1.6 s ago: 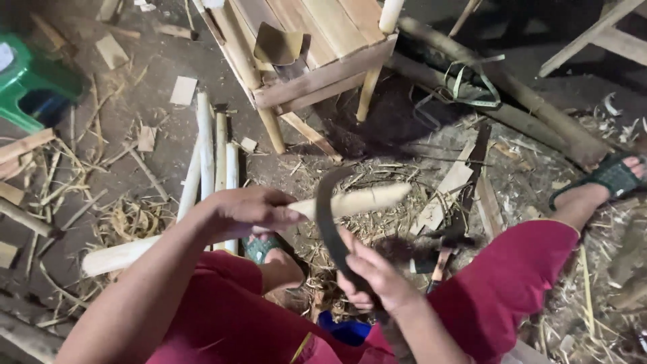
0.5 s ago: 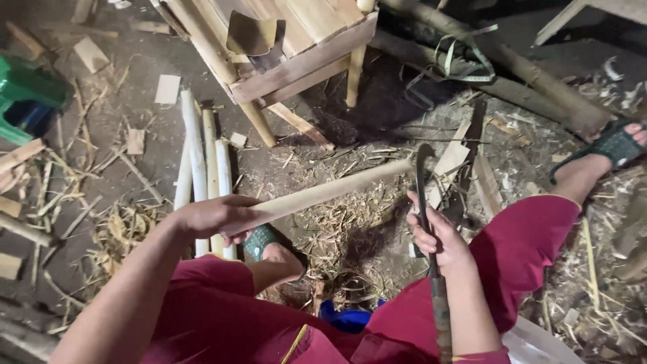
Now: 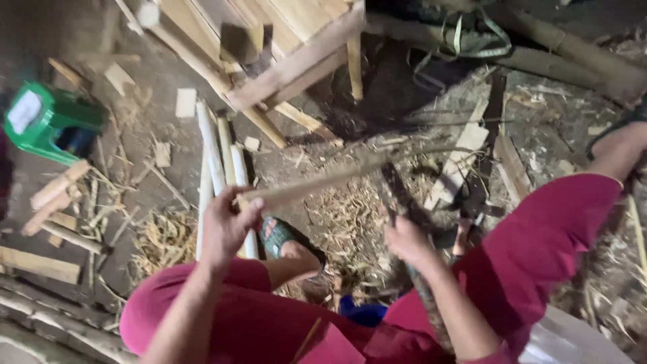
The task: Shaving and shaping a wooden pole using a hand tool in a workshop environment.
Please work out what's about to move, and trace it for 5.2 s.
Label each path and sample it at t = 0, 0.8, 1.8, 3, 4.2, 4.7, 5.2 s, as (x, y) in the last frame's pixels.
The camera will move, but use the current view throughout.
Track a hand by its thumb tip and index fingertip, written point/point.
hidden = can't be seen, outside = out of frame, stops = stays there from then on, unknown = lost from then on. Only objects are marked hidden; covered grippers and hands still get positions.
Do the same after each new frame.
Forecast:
peeled wooden pole: (313, 182) (294, 193) (302, 179) (291, 196) (274, 179) (277, 185) (284, 189)
curved sickle knife: (412, 248) (306, 245) (390, 230) (314, 238) (326, 228) (337, 231) (336, 228)
left hand: (263, 202)/(253, 189) (215, 205)/(223, 205) (340, 191)/(339, 181) (263, 215)/(248, 225) (223, 170)/(218, 182) (234, 174)/(229, 183) (231, 187)/(241, 181)
right hand: (384, 225)/(385, 228) (317, 248)/(311, 244) (372, 207)/(372, 210) (333, 245)/(335, 242) (319, 222)/(319, 214) (344, 243)/(343, 246) (333, 232)/(337, 232)

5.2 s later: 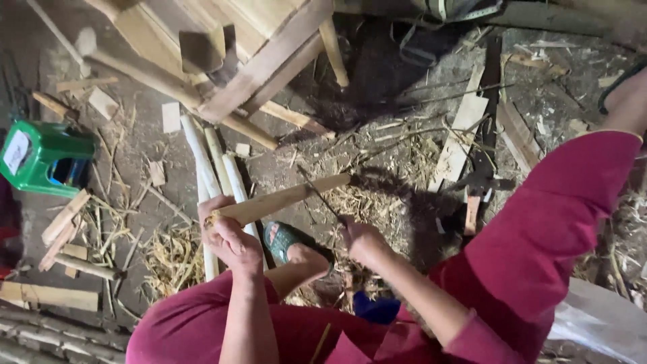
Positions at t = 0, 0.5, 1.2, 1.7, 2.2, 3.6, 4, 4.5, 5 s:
peeled wooden pole: (278, 200) (280, 192) (268, 200) (278, 198) (288, 201) (315, 220) (361, 260) (300, 273) (284, 295)
curved sickle knife: (346, 226) (315, 242) (336, 221) (353, 219) (339, 232) (407, 247) (387, 240) (332, 314) (331, 314)
left hand: (220, 209)/(232, 199) (223, 202)/(228, 196) (215, 198)/(215, 207) (184, 207)/(191, 195) (225, 215)/(236, 208) (317, 244)/(326, 229) (355, 224)/(363, 232) (287, 323)/(299, 296) (252, 352)/(280, 306)
right hand: (343, 232)/(348, 230) (314, 247)/(310, 243) (351, 216)/(343, 202) (358, 248)/(352, 219) (352, 234)/(335, 217) (379, 218)/(373, 198) (366, 219)/(367, 223) (335, 314)/(320, 303) (337, 316)/(315, 302)

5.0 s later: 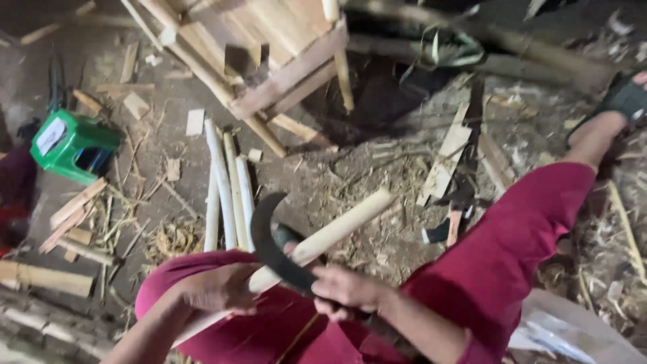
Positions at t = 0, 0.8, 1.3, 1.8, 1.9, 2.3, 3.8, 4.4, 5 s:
peeled wooden pole: (283, 266) (269, 219) (266, 224) (264, 226) (247, 229) (271, 226) (269, 231) (254, 233) (250, 232)
curved sickle knife: (321, 287) (413, 253) (324, 270) (361, 253) (419, 240) (330, 272) (345, 268) (360, 256) (415, 235)
left hand: (247, 308)/(277, 276) (269, 241)/(272, 225) (272, 244)/(278, 238) (270, 240)/(283, 228) (260, 234)/(275, 227) (276, 244)/(277, 238) (274, 249)/(298, 230) (269, 240)/(279, 232) (268, 239)/(271, 232)
right hand: (327, 288)/(309, 276) (387, 228)/(390, 223) (316, 262)/(307, 258) (357, 244)/(360, 242) (405, 212)/(413, 215) (326, 263)/(318, 260) (336, 258)/(326, 252) (349, 234)/(343, 237) (391, 196)/(398, 216)

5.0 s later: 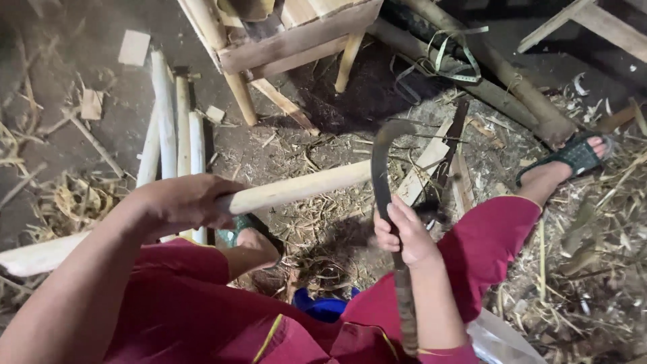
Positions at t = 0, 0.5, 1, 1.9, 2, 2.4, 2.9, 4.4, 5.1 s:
peeled wooden pole: (212, 210) (202, 217) (207, 197) (200, 214) (206, 210) (198, 202) (192, 208) (198, 204) (209, 207)
curved sickle knife: (394, 238) (410, 239) (406, 244) (403, 240) (405, 243) (346, 248) (405, 237) (307, 269) (294, 271)
left hand: (238, 223)/(237, 214) (227, 236)/(239, 210) (241, 217)/(245, 198) (237, 232)/(241, 216) (237, 232)/(242, 216) (230, 220)/(243, 195) (221, 218)/(235, 201) (217, 213)/(232, 199) (234, 219)/(236, 215)
right hand: (377, 195)/(378, 216) (407, 202)/(399, 191) (393, 221)/(383, 216) (397, 198)/(391, 186) (400, 207)/(394, 198) (334, 225)/(327, 218) (396, 201)/(392, 203) (302, 253)/(292, 245) (295, 251)/(285, 241)

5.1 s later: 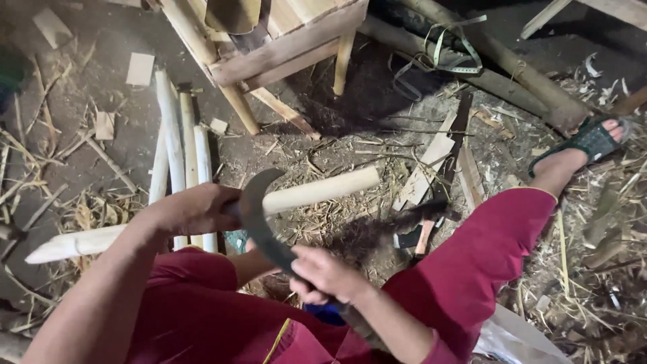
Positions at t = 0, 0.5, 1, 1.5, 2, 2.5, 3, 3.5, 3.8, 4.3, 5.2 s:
peeled wooden pole: (212, 213) (200, 225) (202, 224) (205, 219) (221, 218) (203, 225) (218, 227) (218, 220) (203, 223) stops
curved sickle knife: (301, 273) (334, 254) (366, 246) (415, 239) (298, 272) (342, 251) (307, 271) (398, 242) (418, 241) (370, 243) (391, 238)
left hand: (237, 224)/(240, 219) (236, 238)/(245, 224) (240, 226)/(234, 235) (230, 231)/(237, 221) (240, 234)/(245, 230) (236, 233)/(253, 210) (243, 237)/(265, 214) (234, 231)/(249, 210) (242, 224)/(251, 206) (243, 229)/(257, 208) (237, 227)/(257, 202)
right hand: (301, 253)/(291, 243) (323, 236)/(323, 244) (349, 240)/(346, 219) (405, 198)/(398, 191) (294, 258)/(284, 253) (333, 220)/(334, 231) (306, 257)/(300, 249) (396, 211)/(391, 195) (411, 210)/(407, 195) (354, 219)/(347, 208) (378, 204)/(373, 195)

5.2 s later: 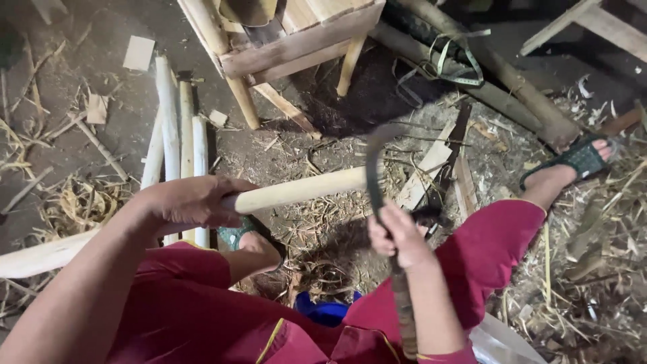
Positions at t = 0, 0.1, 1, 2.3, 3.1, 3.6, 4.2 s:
peeled wooden pole: (202, 212) (197, 209) (202, 196) (217, 197) (206, 200) stops
curved sickle knife: (389, 238) (388, 238) (406, 239) (378, 254) (382, 246) (377, 246) (382, 239)
left hand: (237, 219)/(257, 195) (241, 217)/(259, 195) (237, 200)/(235, 199) (236, 216)/(239, 207) (229, 217)/(241, 200) (228, 215)/(243, 201) (240, 211)/(255, 201)
right hand: (378, 204)/(373, 194) (377, 205)/(371, 195) (402, 208)/(394, 197) (371, 228)/(356, 212) (377, 217)/(366, 182) (373, 219)/(375, 176) (377, 209)/(380, 170)

